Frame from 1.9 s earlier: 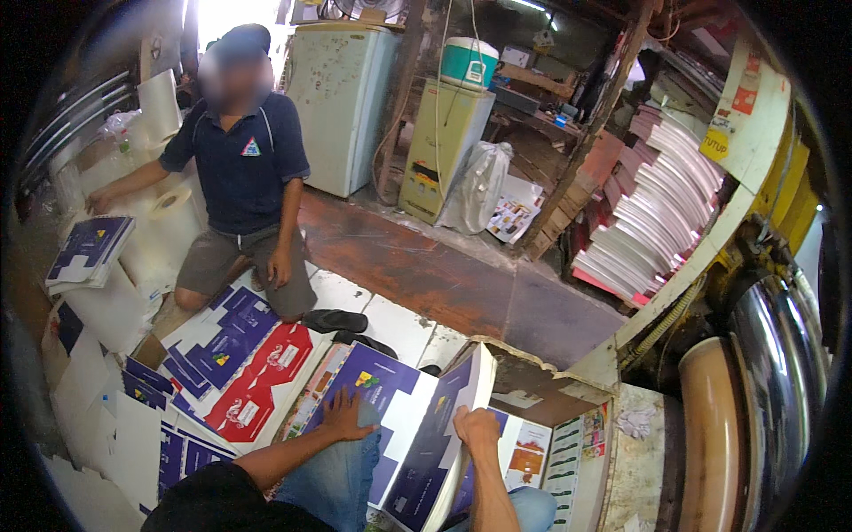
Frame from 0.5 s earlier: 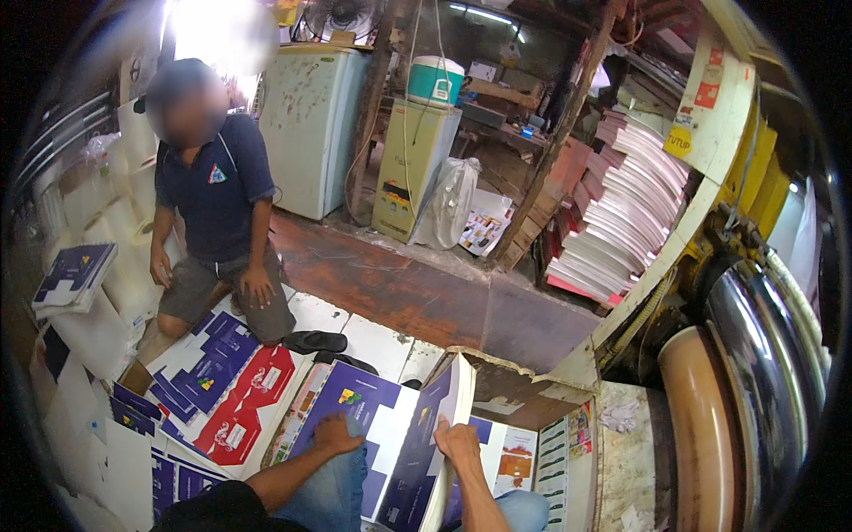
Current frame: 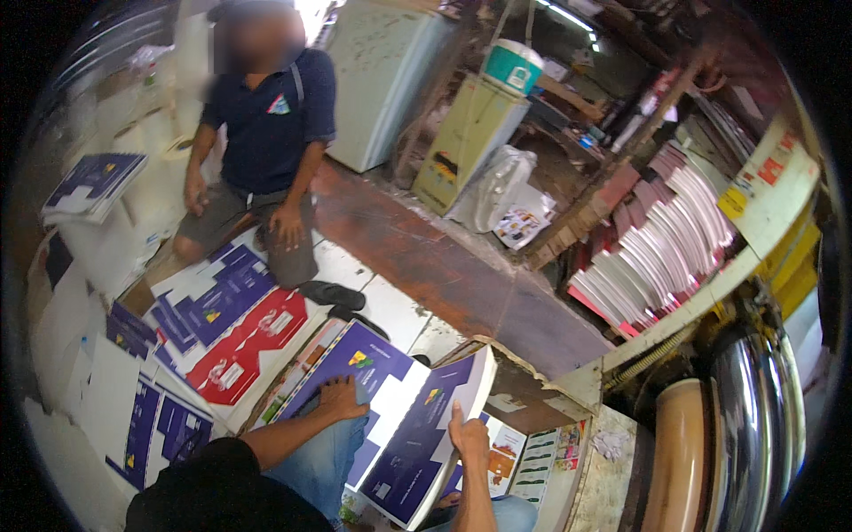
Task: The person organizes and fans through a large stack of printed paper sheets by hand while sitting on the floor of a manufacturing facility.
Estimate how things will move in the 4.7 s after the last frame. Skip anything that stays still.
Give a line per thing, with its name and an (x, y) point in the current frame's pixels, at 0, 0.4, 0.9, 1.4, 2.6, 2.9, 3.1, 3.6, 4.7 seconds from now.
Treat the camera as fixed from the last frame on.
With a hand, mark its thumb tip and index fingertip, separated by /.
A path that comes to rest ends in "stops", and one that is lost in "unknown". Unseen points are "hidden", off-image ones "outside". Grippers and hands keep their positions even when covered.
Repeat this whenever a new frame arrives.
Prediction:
thick stack of purple-and-white printed sheets: (429, 436) (428, 439) (429, 437) (424, 429) (422, 429) (424, 426) (423, 431) (425, 429) (382, 400)
left hand: (367, 408)/(348, 379) (369, 410)/(351, 382) (367, 410)/(348, 380) (365, 410)/(347, 381) (363, 410)/(346, 376) (394, 407)/(390, 364) (429, 392)/(427, 362) (292, 410)/(276, 392) (282, 421)/(282, 416)
right hand: (456, 403)/(470, 428) (461, 408)/(474, 431) (460, 403)/(471, 431) (449, 395)/(457, 425) (448, 397)/(457, 426) (448, 399)/(457, 427) (449, 398)/(455, 428) (462, 404)/(463, 440) (392, 417)/(406, 425)

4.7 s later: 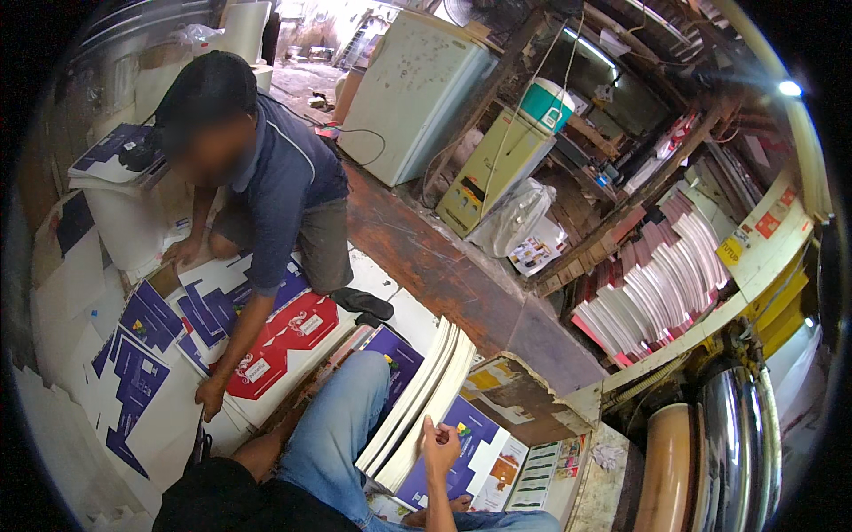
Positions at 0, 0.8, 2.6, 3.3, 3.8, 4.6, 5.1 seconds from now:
thick stack of purple-and-white printed sheets: (418, 403) (404, 394) (389, 394) stops
left hand: (304, 419)/(304, 413) (306, 412)/(302, 412) (378, 396)/(346, 353) (368, 391)/(339, 353) (367, 394)/(336, 355) (372, 392)/(339, 355) (412, 403)/(412, 366)
right hand: (427, 418)/(437, 427) (390, 413)/(424, 416) (360, 417)/(415, 419) (351, 411)/(408, 415) (350, 412)/(408, 417) (352, 412)/(410, 418) (355, 421)/(405, 412)

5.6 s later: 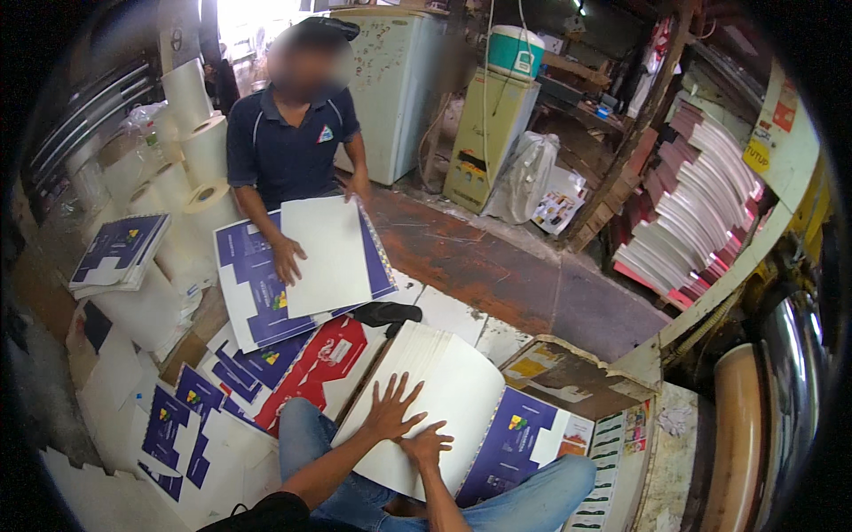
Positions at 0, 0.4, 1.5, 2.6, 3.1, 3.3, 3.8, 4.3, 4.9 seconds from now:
left hand: (424, 417)/(419, 383) (397, 473)/(356, 408) (384, 466)/(355, 409) (371, 422)/(359, 388) (301, 382)/(317, 384) (287, 393)/(302, 393) (207, 413)/(220, 409) (313, 388)/(312, 375) (442, 441)/(450, 421)
right hand: (387, 437)/(449, 427) (387, 435)/(451, 423) (387, 434)/(455, 427) (373, 444)/(434, 414) (407, 429)/(433, 421) (453, 397)/(451, 411) (445, 392)/(461, 398) (438, 401)/(456, 402) (500, 401)/(504, 400)

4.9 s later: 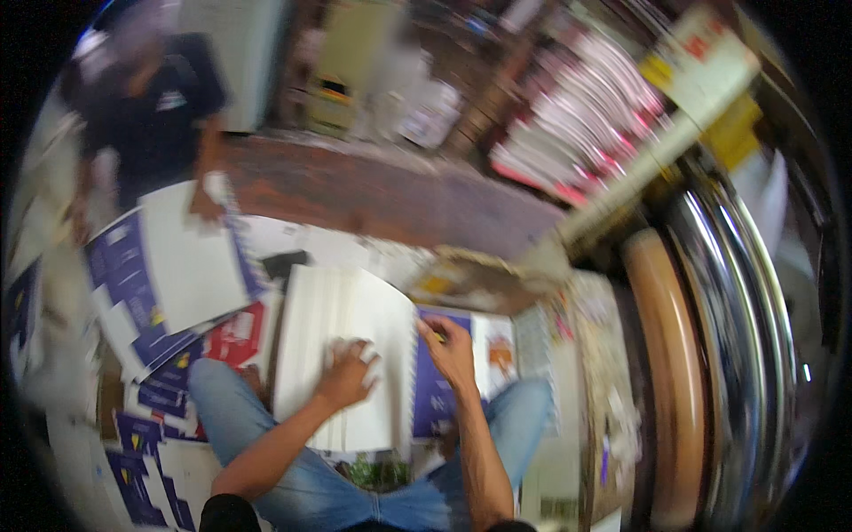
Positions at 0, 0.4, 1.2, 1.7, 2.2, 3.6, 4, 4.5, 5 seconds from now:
thick stack of purple-and-white printed sheets: (346, 356) (355, 358) (359, 359) (362, 365) (367, 369) (343, 354) (340, 353) stops
left hand: (377, 383)/(376, 360) (356, 391)/(360, 371) (340, 373)/(346, 334) (348, 359)/(345, 323) (357, 356)/(354, 333) (347, 347)/(314, 320) (369, 376)/(353, 334) (358, 398)/(357, 356) (355, 401)/(354, 360)
right hand: (422, 327)/(424, 324) (601, 505)/(600, 507) outside outside outside (438, 345)/(440, 340) (362, 407)/(403, 386) stops

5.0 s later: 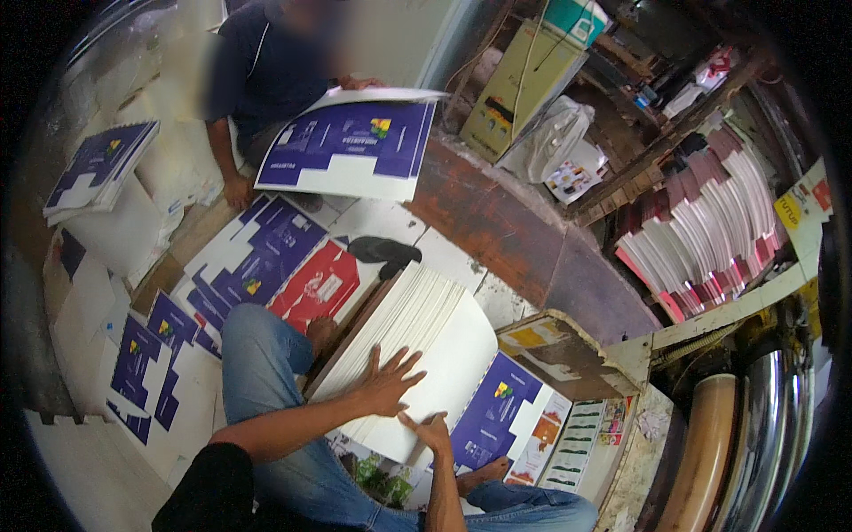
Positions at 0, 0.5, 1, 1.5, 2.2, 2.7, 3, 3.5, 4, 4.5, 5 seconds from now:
thick stack of purple-and-white printed sheets: (410, 356) (417, 358) (415, 364) (413, 362) (415, 362) (411, 365) (408, 364) (406, 360) (402, 362) (393, 378) (391, 426)
left hand: (403, 409)/(424, 373) (408, 393)/(417, 362) (398, 383)/(407, 357) (396, 383)/(404, 357) (399, 393)/(369, 330) (378, 375)/(337, 325) (366, 367)/(335, 325) (351, 355)/(336, 326) (343, 348)/(333, 323) (328, 342)/(320, 342) (321, 339)/(323, 355)
right hand: (398, 416)/(445, 418) (388, 410)/(442, 414) (384, 408)/(433, 409) (372, 415)/(437, 414) (437, 439)/(431, 448) (440, 432)/(437, 445) (428, 431)/(427, 451) (430, 429)/(424, 439) (423, 422)/(419, 447) (435, 445)/(427, 465) (493, 463)/(477, 479)

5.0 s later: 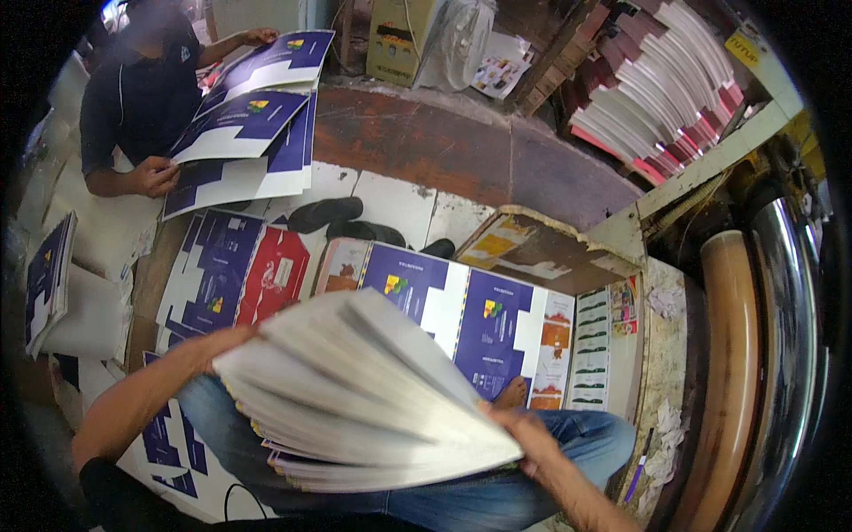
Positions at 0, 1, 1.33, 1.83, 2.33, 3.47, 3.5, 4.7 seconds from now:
thick stack of purple-and-white printed sheets: (366, 392) (372, 294) (398, 294) (401, 295) (389, 298) stops
left hand: (271, 330)/(284, 344) (248, 245)/(255, 220) (396, 379)/(424, 258) (409, 370)/(450, 257) (364, 365)/(383, 286) (336, 372)/(337, 290) (348, 375)/(351, 286) (426, 358)/(459, 254)
right hand: (485, 402)/(482, 419) (408, 332)/(477, 257) (473, 280)/(462, 277) (528, 298)/(562, 238) (442, 369)/(491, 279) (423, 359)/(479, 308) (424, 359)/(479, 308) (514, 298)/(570, 232)

